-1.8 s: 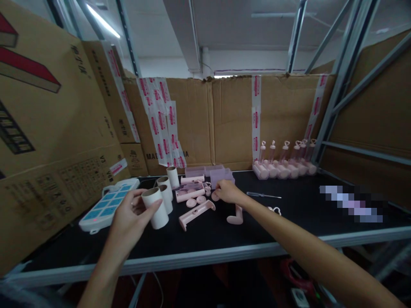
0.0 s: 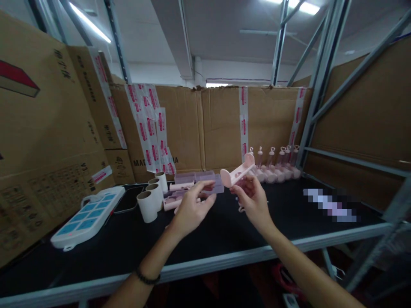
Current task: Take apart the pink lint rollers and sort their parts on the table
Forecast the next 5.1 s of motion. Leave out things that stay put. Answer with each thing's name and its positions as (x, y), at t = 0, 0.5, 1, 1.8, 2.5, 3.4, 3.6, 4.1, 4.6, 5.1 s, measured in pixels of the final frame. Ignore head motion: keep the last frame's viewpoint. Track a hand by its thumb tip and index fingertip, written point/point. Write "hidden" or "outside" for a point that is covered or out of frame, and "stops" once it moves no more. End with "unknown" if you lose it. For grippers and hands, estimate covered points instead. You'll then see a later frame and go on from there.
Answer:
pink roller frame: (239, 172) (233, 173) (229, 185) (222, 209) (222, 213) (223, 216) (225, 216) (227, 212) (224, 203) (230, 199)
clear-handled screwdriver: (250, 202) (250, 202) (250, 202) (266, 173) (256, 188) (248, 182) (247, 181) (261, 187) (270, 217) (275, 157)
left hand: (215, 194)/(216, 186) (210, 177)/(209, 167) unknown
right hand: (235, 187)/(240, 182) (236, 183)/(239, 178) (230, 193)/(226, 186) (267, 172)/(267, 169) (254, 193)/(255, 189) (244, 183)/(245, 181) (244, 182)/(242, 179) (242, 200)/(248, 191) (242, 222)/(242, 224) (263, 166)/(261, 164)

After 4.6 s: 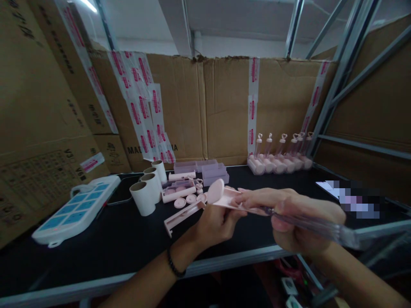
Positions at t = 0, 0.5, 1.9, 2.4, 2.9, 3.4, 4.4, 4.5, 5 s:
pink roller frame: (232, 198) (240, 193) (232, 199) stops
translucent purple handle: hidden hidden (214, 168) (214, 179) (213, 194) (213, 214) (152, 219) (152, 219) (131, 223)
pink heart-loop cap: hidden hidden hidden (230, 183) (228, 198) (226, 206) (205, 220) (205, 220) (196, 208)
clear-handled screwdriver: (308, 224) (321, 136) hidden (248, 175) (250, 197) (251, 209) hidden hidden hidden
left hand: (245, 212)/(243, 214) (242, 203)/(239, 204) (211, 167)/(204, 166) (231, 188)/(228, 187) (239, 207)/(231, 209) (238, 226)/(221, 225) (158, 218)/(161, 209) (159, 217)/(161, 206) (203, 237)/(211, 232)
right hand: (263, 228)/(263, 231) (299, 151)/(296, 148) unknown

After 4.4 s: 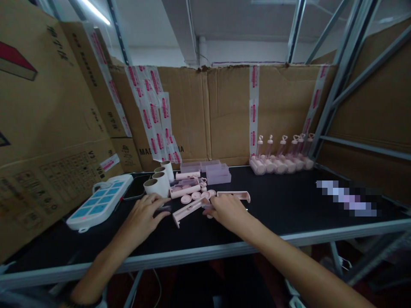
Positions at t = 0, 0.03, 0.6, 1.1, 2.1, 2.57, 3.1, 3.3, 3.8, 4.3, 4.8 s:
translucent purple handle: (163, 210) (163, 210) (148, 211) stops
pink heart-loop cap: (209, 214) (209, 214) (201, 204) stops
pink roller frame with heart-loop handle: (256, 162) (256, 162) (256, 162) (255, 162) (249, 177) (228, 179) (227, 178) (228, 178) (231, 164) (229, 161) (191, 158)
translucent purple roller cover: hidden hidden hidden hidden (249, 185) (228, 186) (226, 186) (226, 186) (222, 185) stops
white lint roll: hidden hidden hidden hidden (250, 183) (229, 185) (229, 185) (230, 184) (230, 170) (221, 165) (186, 161)
left hand: (168, 211)/(170, 203) (168, 209)/(170, 200) (206, 226)/(214, 222) (206, 216)/(212, 216) (230, 187)/(227, 172) (224, 188)/(221, 179) (222, 189)/(219, 179) (222, 189)/(219, 181) (221, 189)/(218, 179) (226, 157)/(226, 156) (188, 150)/(190, 153)
right hand: (207, 212)/(213, 204) (208, 211)/(214, 204) (254, 162)/(258, 164) (257, 163)/(262, 160) (253, 178)/(254, 177) (233, 182)/(232, 178) (232, 181)/(231, 178) (233, 179)/(232, 176) (237, 167)/(237, 166) (235, 163)/(234, 170) (254, 181)/(255, 186)

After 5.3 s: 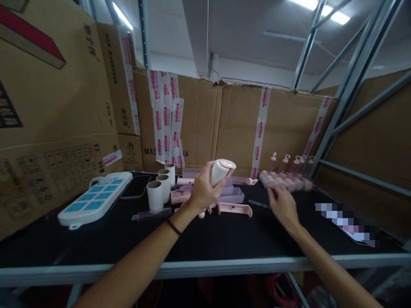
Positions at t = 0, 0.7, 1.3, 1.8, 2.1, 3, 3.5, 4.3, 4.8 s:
pink roller frame with heart-loop handle: (226, 168) (241, 181) (241, 181) (238, 175) (220, 174) (234, 186) (230, 201) (233, 214) (232, 213)
white lint roll: (219, 173) (231, 187) (232, 185) (227, 183) (208, 174) (215, 184) (213, 182) (209, 179) (215, 179)
left hand: (228, 179)/(223, 167) (238, 196)/(241, 173) (238, 193)/(243, 177) (238, 191)/(234, 173) (218, 166)/(207, 159) (217, 173)/(212, 171) unknown
right hand: (270, 190)/(268, 190) (246, 188)/(239, 180) (249, 188)/(238, 171) (248, 180)/(239, 164) (244, 202)/(237, 205) (244, 177)/(236, 180) (234, 207)/(230, 196) (246, 226)/(227, 215) (249, 223)/(229, 210)

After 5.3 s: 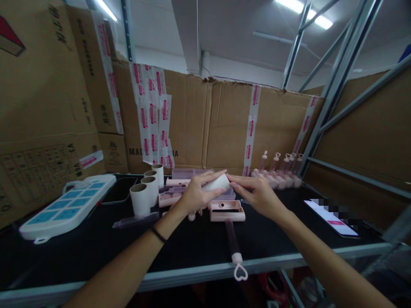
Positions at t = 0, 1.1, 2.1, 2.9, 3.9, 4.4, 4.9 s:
white lint roll: (217, 184) (219, 187) (205, 173) (206, 175) (161, 221) (142, 222) (144, 217)
round pink end cap: hidden hidden hidden hidden hidden (204, 254) outside
left hand: (226, 190)/(228, 171) (226, 193)/(230, 174) (201, 165)/(193, 164) (203, 168)/(192, 164) (173, 213)/(167, 198) (153, 220)/(144, 204) outside/(165, 296)
right hand: (232, 186)/(223, 177) (233, 178)/(228, 176) (218, 184)/(214, 184) (215, 183)/(211, 184) (186, 222)/(194, 228) (201, 238)/(199, 241) (224, 281)/(224, 294)

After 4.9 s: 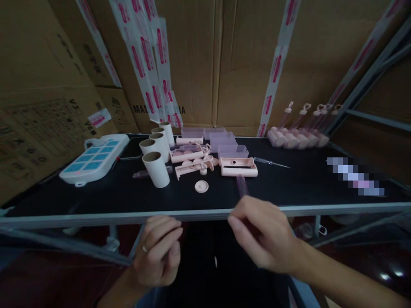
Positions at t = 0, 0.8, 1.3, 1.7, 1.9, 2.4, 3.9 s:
clear-handled screwdriver: (270, 163) (270, 163) (270, 163) (270, 163) (270, 163) (270, 163) (284, 101)
pink roller frame with heart-loop handle: (240, 172) (240, 172) (240, 172) (240, 172) (230, 171) (241, 167) (220, 149)
round pink end cap: (216, 261) (206, 254) (201, 251) hidden hidden hidden hidden
left hand: (169, 238)/(177, 229) (205, 223)/(220, 211) (196, 192)/(199, 184) (183, 188)/(196, 177) (191, 192)/(202, 184) (216, 185)/(223, 187) (219, 151)/(216, 163)
right hand: (230, 223)/(230, 232) (215, 266)/(206, 263) (209, 268)/(211, 255) (205, 182)/(199, 183) (229, 171)/(235, 170) (244, 187)/(249, 196) (284, 82)/(283, 77)

